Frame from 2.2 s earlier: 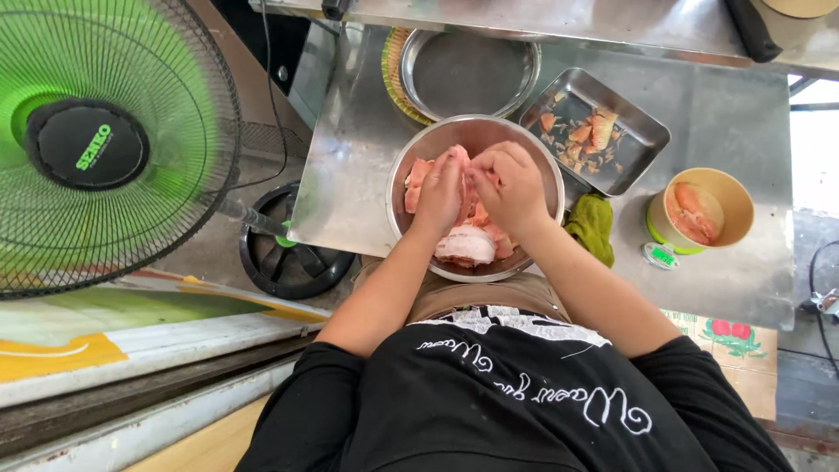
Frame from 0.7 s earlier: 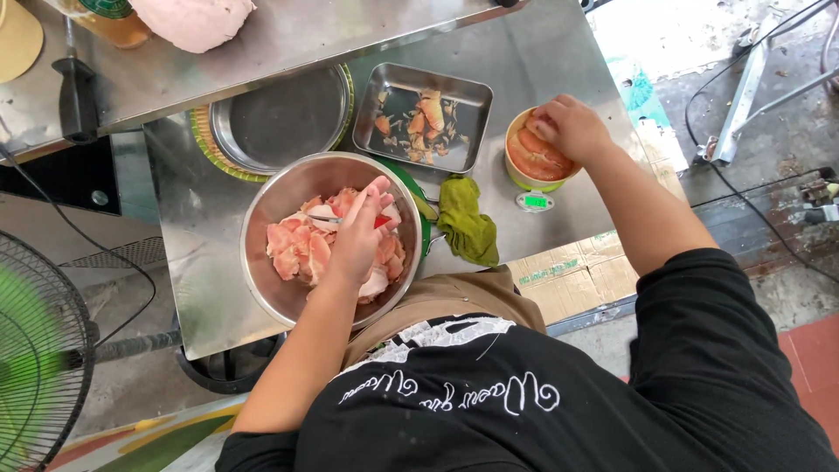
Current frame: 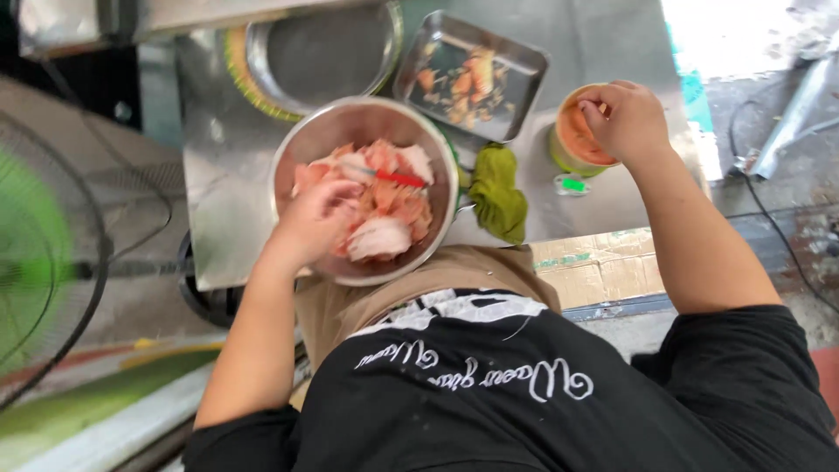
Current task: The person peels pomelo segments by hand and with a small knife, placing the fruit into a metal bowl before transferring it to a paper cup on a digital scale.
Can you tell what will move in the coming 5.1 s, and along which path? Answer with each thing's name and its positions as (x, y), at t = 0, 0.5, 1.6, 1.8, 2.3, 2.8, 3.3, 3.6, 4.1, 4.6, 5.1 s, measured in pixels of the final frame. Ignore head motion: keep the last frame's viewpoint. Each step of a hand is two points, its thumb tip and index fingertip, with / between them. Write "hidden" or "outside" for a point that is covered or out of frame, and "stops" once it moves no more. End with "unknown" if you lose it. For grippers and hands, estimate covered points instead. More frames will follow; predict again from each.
peeled pomelo segment: (583, 121) (542, 146) stops
small red-handled knife: (385, 176) (361, 176) (377, 169) (368, 186) (343, 209) (368, 239) (373, 162) (370, 188) (355, 186) (377, 193) (397, 199)
pomelo wedge with white pith: (379, 239) (383, 239) (331, 184) (319, 187) (308, 190) (288, 186) (335, 191) (341, 182) (339, 185) (377, 158) (358, 155)
left hand: (352, 207)/(355, 190) (383, 259)/(375, 218) (292, 166)/(331, 146) (287, 176)/(305, 148) (285, 182)/(293, 151) (250, 189)/(260, 149) (298, 186)/(326, 165) (324, 187)/(346, 165) (320, 190)/(335, 167) (367, 155)/(371, 125) (360, 166)/(352, 134)
right hand: (585, 105)/(587, 106) (398, 197)/(393, 184) (395, 177)/(376, 169) (388, 201)/(374, 183) (382, 225)/(344, 198) (396, 240)/(363, 220) (366, 182)/(351, 147) (389, 185)/(359, 160) (379, 192)/(348, 164) (400, 158)/(384, 144) (386, 160)/(372, 144)

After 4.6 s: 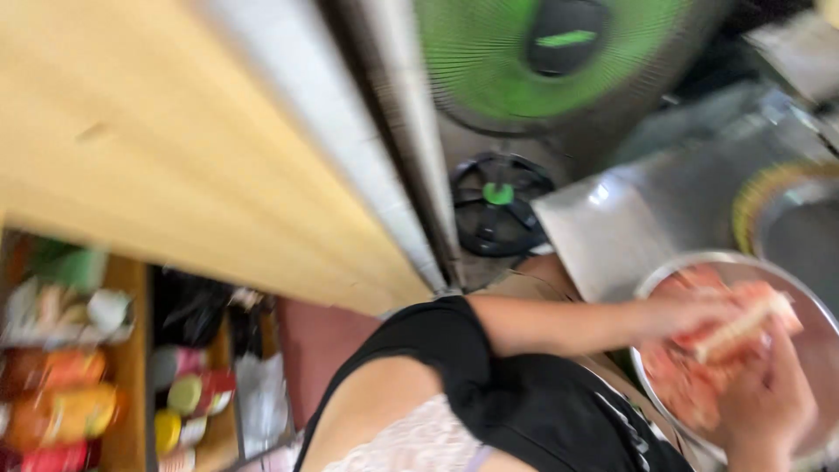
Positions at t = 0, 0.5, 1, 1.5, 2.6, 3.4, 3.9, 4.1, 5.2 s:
small red-handled knife: (767, 364) (758, 382) (750, 400) (714, 381) hidden (776, 330) (752, 365) (827, 344) hidden
pomelo wedge with white pith: (741, 325) (755, 314) (742, 322) (718, 318) (719, 281) (734, 307) (716, 264) (740, 290) (710, 312)
left hand: (743, 316)/(771, 309) (743, 318)/(767, 298) (753, 324)/(769, 299) (726, 317)/(751, 301) (726, 250)/(744, 233) (751, 302)/(761, 289) (723, 224)/(748, 249) (747, 266)/(771, 272) (727, 327)/(734, 288)
right hand: (763, 355)/(770, 334) (778, 351)/(784, 329) (800, 366)/(801, 335) (754, 352)/(753, 328) (747, 346)/(747, 335) (754, 333)/(752, 347) (733, 355)/(723, 359) (785, 355)/(791, 327) (770, 372)/(807, 341)

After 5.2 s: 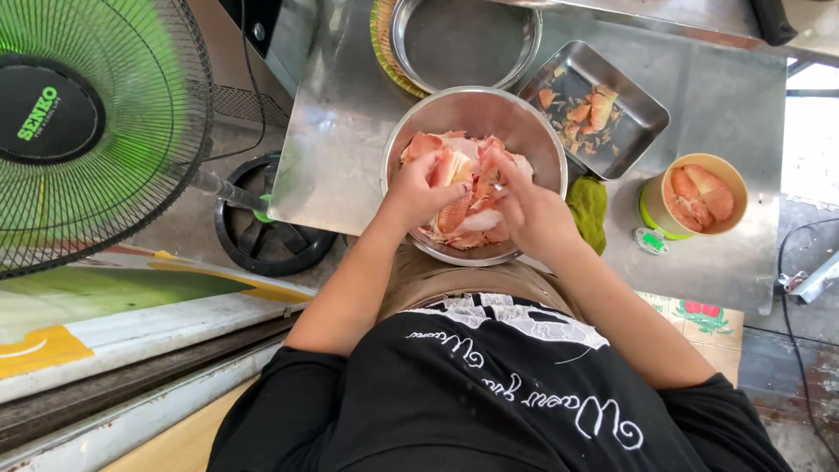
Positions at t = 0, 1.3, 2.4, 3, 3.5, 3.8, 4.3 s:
small red-handled knife: hidden (484, 194) (483, 191) (490, 188) (496, 184) (499, 182) (486, 218)
pomelo wedge with white pith: (452, 187) (455, 195) (459, 198) (454, 198) (455, 195) (455, 189) (453, 169)
left hand: (466, 189)/(449, 155) (466, 204)/(451, 168) (467, 207)/(453, 176) (462, 208)/(448, 184) (469, 203)/(451, 166) (468, 198)/(456, 162) (433, 148)/(440, 129)
right hand: (507, 196)/(499, 155) (499, 208)/(476, 173) (495, 196)/(480, 165) (496, 210)/(469, 176) (495, 198)/(478, 168) (499, 189)/(486, 162) (487, 190)/(487, 177)

